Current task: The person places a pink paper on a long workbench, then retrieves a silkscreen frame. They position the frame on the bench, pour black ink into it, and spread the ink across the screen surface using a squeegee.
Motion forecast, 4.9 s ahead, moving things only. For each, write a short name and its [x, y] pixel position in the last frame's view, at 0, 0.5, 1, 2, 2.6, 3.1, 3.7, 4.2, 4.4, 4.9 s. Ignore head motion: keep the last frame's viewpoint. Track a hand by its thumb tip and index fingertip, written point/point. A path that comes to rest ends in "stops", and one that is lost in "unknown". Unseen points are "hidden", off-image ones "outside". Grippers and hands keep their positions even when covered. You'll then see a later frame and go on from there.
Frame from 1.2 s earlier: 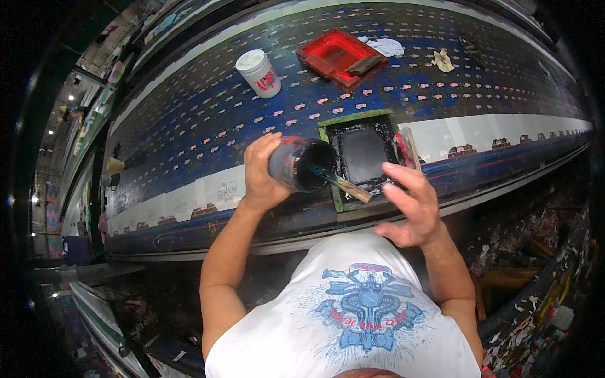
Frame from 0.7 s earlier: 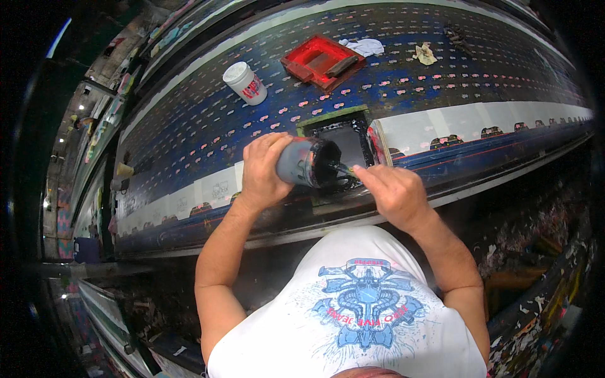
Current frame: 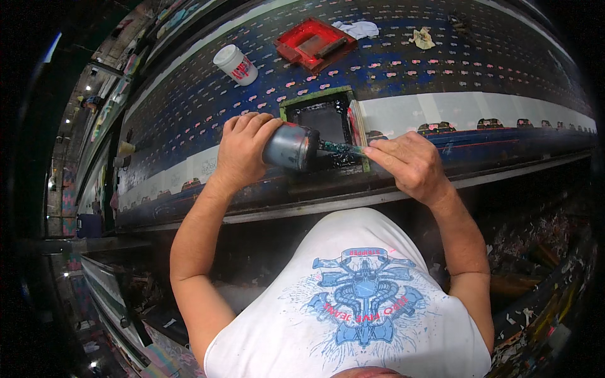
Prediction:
black ink jar: [289, 147] [299, 148] [307, 150] [295, 154] [293, 146] [286, 146] [280, 127] [291, 103] [248, 99] [202, 89]
ink-stained wooden stir stick: [342, 149] [359, 154] [365, 156] [350, 162] [378, 163] [355, 151] [348, 142] [301, 96] [279, 77] hidden
left hand: [265, 153]/[281, 120] [267, 148]/[290, 121] [273, 150]/[297, 122] [268, 160]/[286, 128] [267, 152]/[279, 123] [265, 156]/[268, 125] [272, 138]/[268, 108] [311, 131]/[285, 93] [275, 113]/[249, 96] [223, 88]/[201, 95]
right hand: [381, 160]/[368, 148] [396, 164]/[386, 156] [402, 166]/[392, 159] [393, 167]/[381, 162] [430, 174]/[417, 167] [414, 169]/[398, 158] [418, 156]/[401, 145] [339, 105]/[307, 76] [377, 106]/[358, 79] [380, 139]/[374, 121]

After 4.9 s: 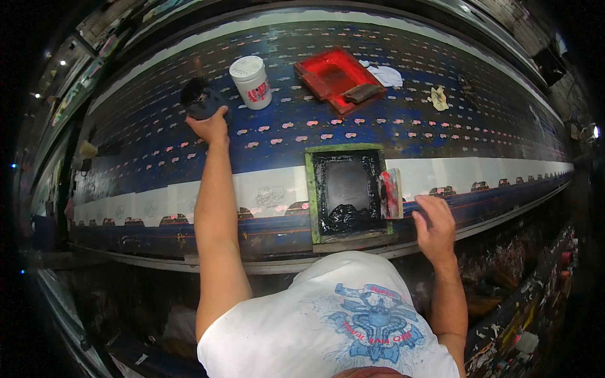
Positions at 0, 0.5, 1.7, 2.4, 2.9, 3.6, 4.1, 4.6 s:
black ink jar: [202, 101] [213, 108] stops
squeegee with red blade: [390, 194] [391, 192] [347, 164] [353, 226] [406, 221] [425, 214] [412, 158] [422, 215]
green silkscreen frame: [348, 194] [348, 194] [350, 200] [348, 193] [403, 183] [416, 183] stops
left hand: [227, 105]/[195, 107] [237, 131]/[209, 127] [316, 212]/[313, 193] [318, 219]/[317, 200] [368, 214]/[371, 203] [385, 208]/[385, 195] [383, 207]/[382, 192] [388, 210]/[386, 193]
right hand: [418, 213]/[420, 198] [392, 201]/[404, 181] [366, 168]/[356, 161] [371, 235]/[359, 224] [420, 228]/[416, 220] [437, 216]/[431, 210] [429, 162]/[417, 154] [437, 220]/[426, 211]

